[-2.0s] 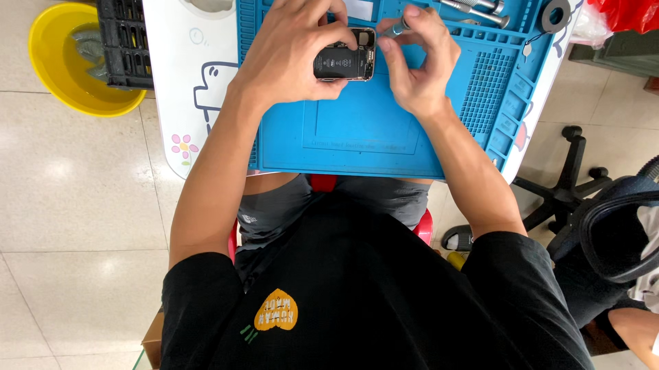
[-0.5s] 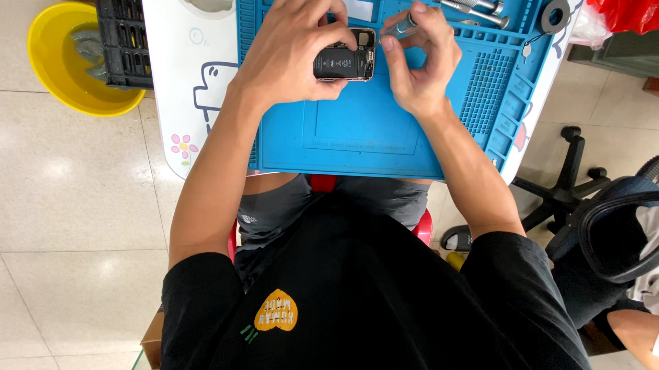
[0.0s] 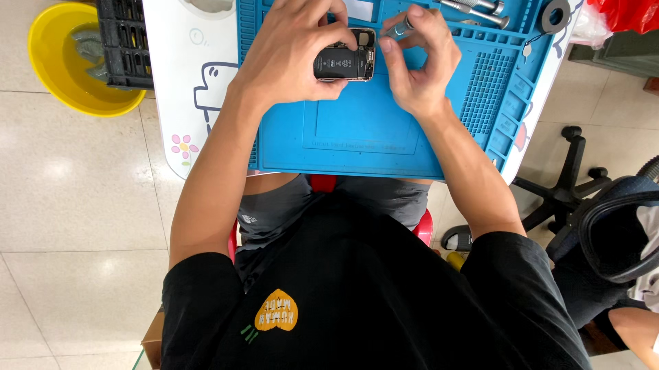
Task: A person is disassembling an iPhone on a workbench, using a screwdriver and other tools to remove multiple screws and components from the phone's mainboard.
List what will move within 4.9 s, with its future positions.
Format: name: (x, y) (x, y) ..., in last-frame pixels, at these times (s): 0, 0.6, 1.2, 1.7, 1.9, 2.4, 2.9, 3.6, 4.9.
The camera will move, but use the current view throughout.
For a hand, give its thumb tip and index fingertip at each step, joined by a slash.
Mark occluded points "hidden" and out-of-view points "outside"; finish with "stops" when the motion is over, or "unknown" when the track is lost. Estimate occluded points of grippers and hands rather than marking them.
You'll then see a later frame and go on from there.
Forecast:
blue and silver precision screwdriver: (398, 29) (400, 29) (384, 33) (398, 31) stops
right hand: (389, 35)/(412, 13) (390, 39)/(414, 15) (386, 37)/(390, 10) (392, 41)/(406, 14) (383, 45)/(407, 30) (381, 40)/(405, 18) (388, 38)/(409, 16) (396, 37)/(419, 11) (395, 40)/(415, 14)

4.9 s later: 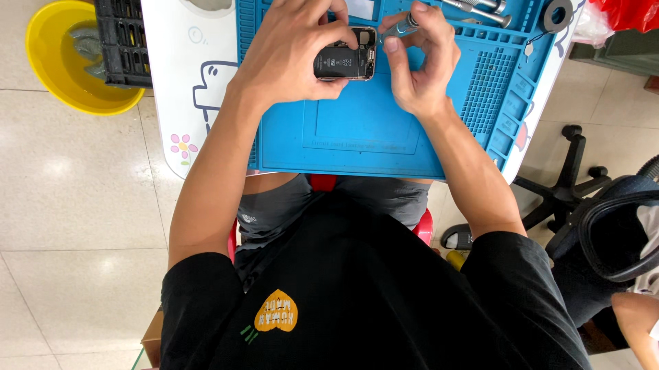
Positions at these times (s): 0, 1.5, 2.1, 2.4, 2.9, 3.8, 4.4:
left hand: (345, 75)/(346, 47) (344, 76)/(346, 46) (344, 76)/(346, 46) (344, 77)/(346, 47) (345, 76)/(345, 47) (376, 31)/(395, 23) (393, 47)/(385, 39)
right hand: (396, 39)/(416, 13) (389, 39)/(396, 13) (383, 38)/(408, 12) (385, 37)/(411, 11) (385, 35)/(411, 9) (410, 45)/(399, 12) (412, 43)/(401, 18)

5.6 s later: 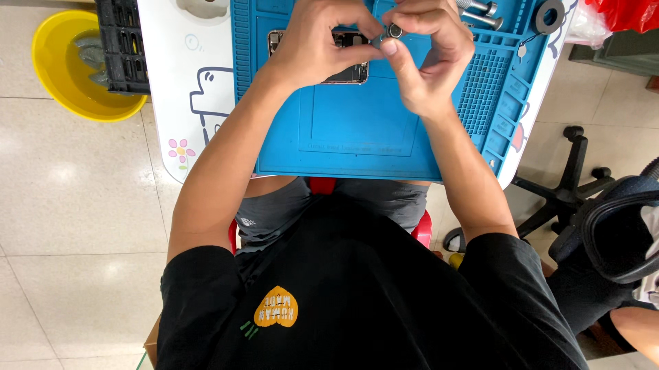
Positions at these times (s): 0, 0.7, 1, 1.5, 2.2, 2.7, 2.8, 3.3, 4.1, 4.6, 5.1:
blue and silver precision screwdriver: (388, 35) (393, 28) (387, 34) (387, 34) (394, 32) (402, 20) (402, 20) (405, 22) (408, 23) (406, 25) (403, 26)
left hand: (390, 51)/(381, 44) (391, 51)/(381, 37) (395, 47)/(376, 45) (388, 42)/(362, 42) (389, 53)/(373, 34) (365, 13)/(359, 1) (367, 12)/(363, 3) (361, 54)/(347, 31) (361, 82)/(365, 52) (360, 80)/(360, 51) (360, 78)/(361, 56)
right hand: (389, 37)/(397, 28) (389, 39)/(398, 29) (391, 39)/(397, 27) (386, 43)/(394, 32) (387, 45)/(396, 32) (388, 27)/outside (391, 30)/outside (411, 24)/outside (428, 13)/outside (423, 13)/outside (422, 18)/outside

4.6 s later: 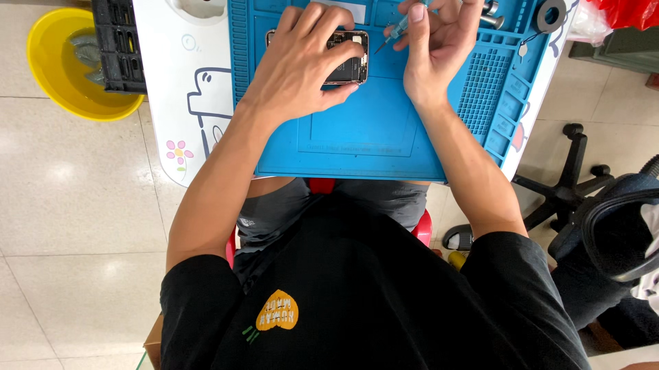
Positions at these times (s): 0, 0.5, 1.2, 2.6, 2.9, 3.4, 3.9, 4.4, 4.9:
blue and silver precision screwdriver: (403, 24) (400, 25) (396, 28) (385, 33) (384, 34) (374, 42) (382, 36) (374, 40) (377, 41)
right hand: (420, 12)/outside (419, 17)/outside (386, 37)/(414, 11) (397, 39)/(401, 22) (394, 40)/(403, 23) (387, 44)/(379, 39) (382, 43)/(394, 32) (393, 39)/(383, 35) (396, 46)/(386, 45)

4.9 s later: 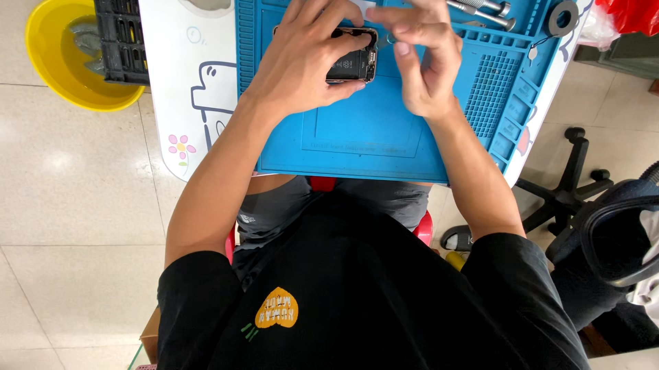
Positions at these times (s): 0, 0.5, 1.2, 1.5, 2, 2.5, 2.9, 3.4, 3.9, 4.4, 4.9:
blue and silver precision screwdriver: (390, 38) (395, 38) (402, 30) (401, 29) (398, 37) (390, 40) (395, 38) (393, 37) (394, 33) (395, 29) (390, 35)
left hand: (365, 81)/(363, 39) (366, 79)/(364, 39) (364, 82)/(366, 37) (365, 81)/(365, 38) (366, 83)/(366, 38) (365, 80)/(362, 40) (364, 83)/(363, 39) (365, 82)/(361, 57) stops
right hand: (411, 44)/(400, 43) (386, 50)/(410, 42) (380, 38)/(424, 29) (406, 32)/(417, 21) (382, 50)/(409, 33) (379, 56)/(394, 38) (398, 40)/(409, 31) (387, 49)/(405, 29) (388, 44)/(407, 34) (404, 31)/(406, 14) (381, 49)/(399, 23)

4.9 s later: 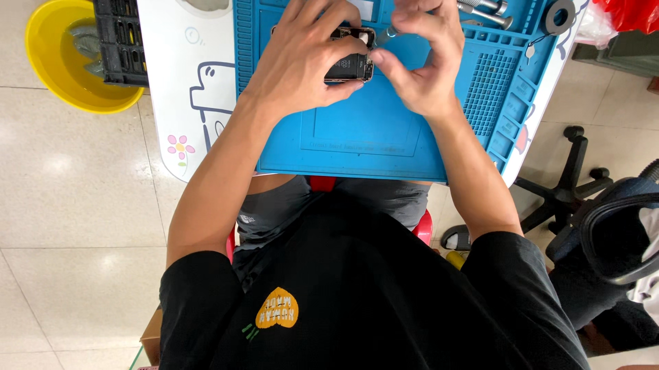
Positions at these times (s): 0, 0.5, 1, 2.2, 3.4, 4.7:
blue and silver precision screwdriver: (388, 34) (390, 30) (389, 28) (395, 21) (396, 25) (393, 30)
right hand: (380, 48)/(397, 22) (380, 43)/(399, 32) (388, 37)/(396, 21) (394, 35)/(414, 3) (393, 38)/(413, 9) (381, 47)/(400, 17)

